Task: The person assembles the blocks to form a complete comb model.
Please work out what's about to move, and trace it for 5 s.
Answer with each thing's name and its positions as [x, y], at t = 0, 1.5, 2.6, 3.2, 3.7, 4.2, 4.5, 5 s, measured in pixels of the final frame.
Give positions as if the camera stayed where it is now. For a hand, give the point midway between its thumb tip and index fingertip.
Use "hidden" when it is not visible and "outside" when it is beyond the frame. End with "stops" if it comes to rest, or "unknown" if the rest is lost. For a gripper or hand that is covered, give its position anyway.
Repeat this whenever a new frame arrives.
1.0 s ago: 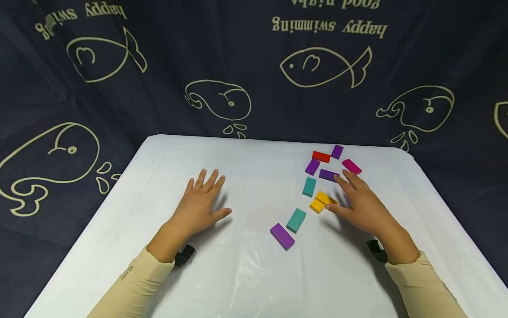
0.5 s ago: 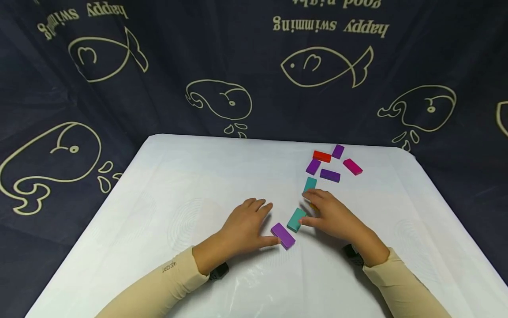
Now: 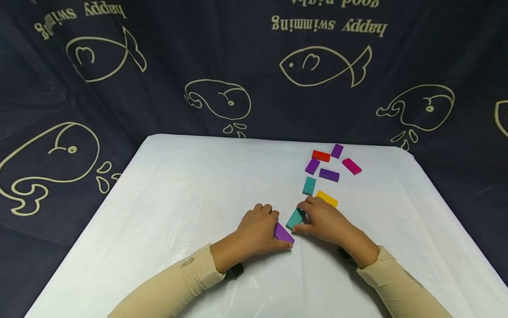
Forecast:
purple rectangular block: [283, 234] [282, 233] [258, 193] [254, 168] [256, 164] stops
left hand: [284, 235] [282, 238] [260, 194] [255, 168] [256, 163] stops

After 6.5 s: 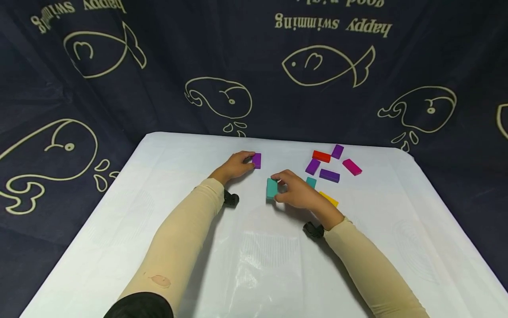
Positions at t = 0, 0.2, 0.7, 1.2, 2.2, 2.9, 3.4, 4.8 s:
teal rectangular block: [271, 189] [265, 185] [256, 176] stops
right hand: [274, 189] [267, 184] [259, 175] stops

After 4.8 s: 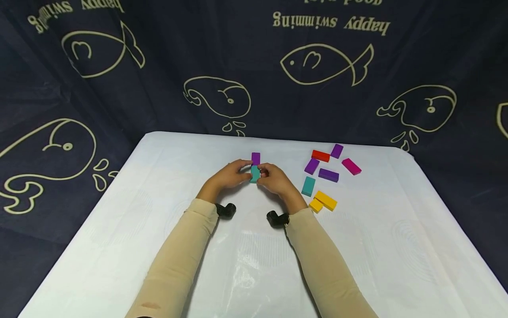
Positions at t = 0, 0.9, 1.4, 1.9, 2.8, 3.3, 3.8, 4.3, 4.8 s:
teal rectangular block: [308, 186] [308, 186] [308, 186] [308, 186] [307, 186] [306, 186] [306, 185] [304, 183] [289, 183]
right hand: [258, 175] [260, 175] [277, 177] [305, 179] [310, 185] [311, 187] [311, 186] [308, 184] [292, 182]

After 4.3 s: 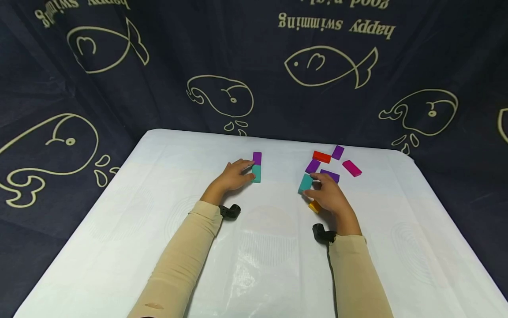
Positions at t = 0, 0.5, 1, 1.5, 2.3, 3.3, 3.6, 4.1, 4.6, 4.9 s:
teal rectangular block: [306, 184] [291, 183] [273, 183] [260, 187] [255, 189] stops
right hand: [309, 185] [294, 182] [275, 183] [262, 186] [256, 189] [255, 189] [255, 189] [256, 188] [260, 185] [264, 181]

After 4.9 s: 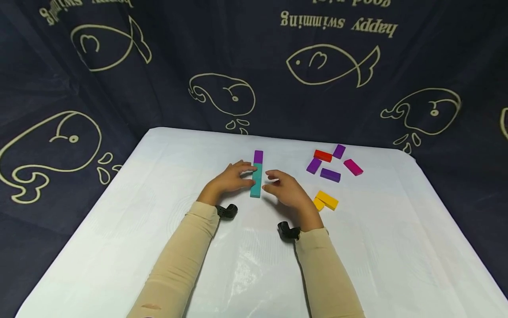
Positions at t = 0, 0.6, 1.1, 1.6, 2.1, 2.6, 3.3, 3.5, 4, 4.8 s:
small yellow block: [318, 204] [318, 204] [318, 204] [317, 204] [315, 204] [313, 204] [299, 195] [290, 193] [272, 193] [257, 198]
right hand: [265, 180] [287, 179] [313, 196] [318, 204] [316, 207] [316, 206] [301, 197] [292, 195] [273, 195] [255, 199]

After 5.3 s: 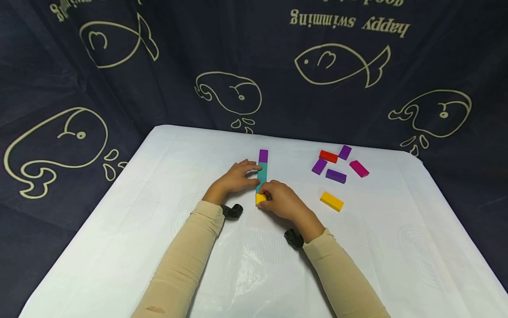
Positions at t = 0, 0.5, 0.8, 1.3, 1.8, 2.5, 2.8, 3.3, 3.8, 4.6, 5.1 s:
left hand: [261, 176] [261, 175] [261, 175] [261, 176] [262, 176] [263, 186] stops
right hand: [260, 202] [261, 202] [260, 202] [260, 202] [261, 202] [285, 188] [311, 188] [335, 197] [334, 203] [331, 206] [331, 207]

